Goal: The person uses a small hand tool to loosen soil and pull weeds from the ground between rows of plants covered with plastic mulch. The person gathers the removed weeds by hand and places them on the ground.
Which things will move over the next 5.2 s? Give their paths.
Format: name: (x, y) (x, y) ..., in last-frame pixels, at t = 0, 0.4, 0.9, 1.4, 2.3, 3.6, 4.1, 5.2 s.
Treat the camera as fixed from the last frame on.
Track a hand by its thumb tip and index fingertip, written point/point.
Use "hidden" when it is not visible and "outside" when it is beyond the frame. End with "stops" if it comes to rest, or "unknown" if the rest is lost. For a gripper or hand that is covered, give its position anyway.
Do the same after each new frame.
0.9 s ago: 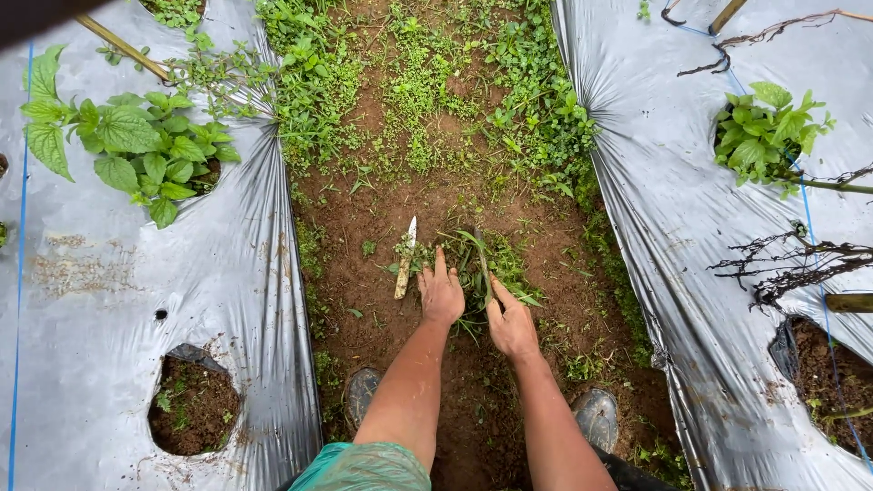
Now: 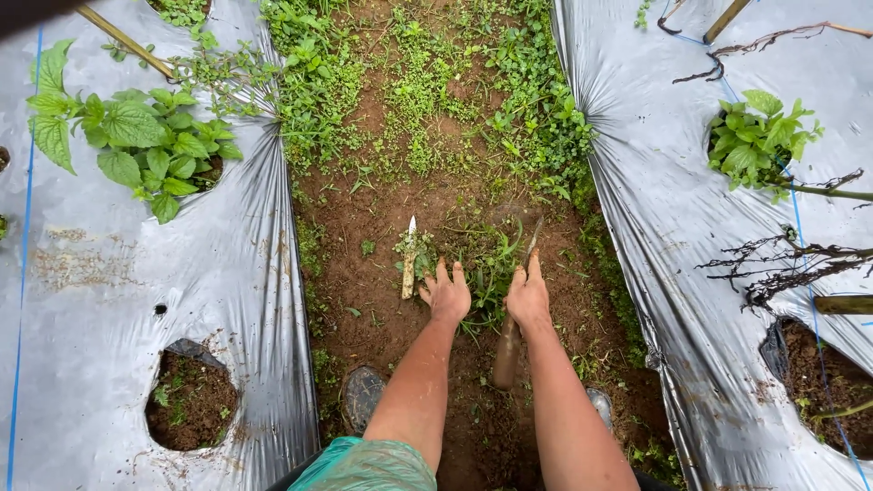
wooden-handled sickle: (518, 297) (498, 328) (478, 380) (469, 355) (517, 330) (497, 356) (521, 368) (475, 353)
bunch of pulled weeds: (486, 273) (488, 273) (496, 288) (488, 259) (497, 273) (502, 249) (519, 254) (464, 186)
left hand: (453, 262)/(441, 264) (464, 263)/(443, 266) (486, 267)/(440, 268) (469, 234)/(433, 234) (487, 273)/(474, 248) (477, 243)/(452, 244) (498, 247)/(471, 246) (431, 166)/(403, 175)
right hand: (519, 270)/(531, 257) (491, 309)/(506, 289) (484, 326)/(496, 309) (480, 298)/(490, 279) (513, 322)/(526, 293) (504, 315)/(519, 291) (532, 326)/(545, 302) (465, 310)/(485, 257)

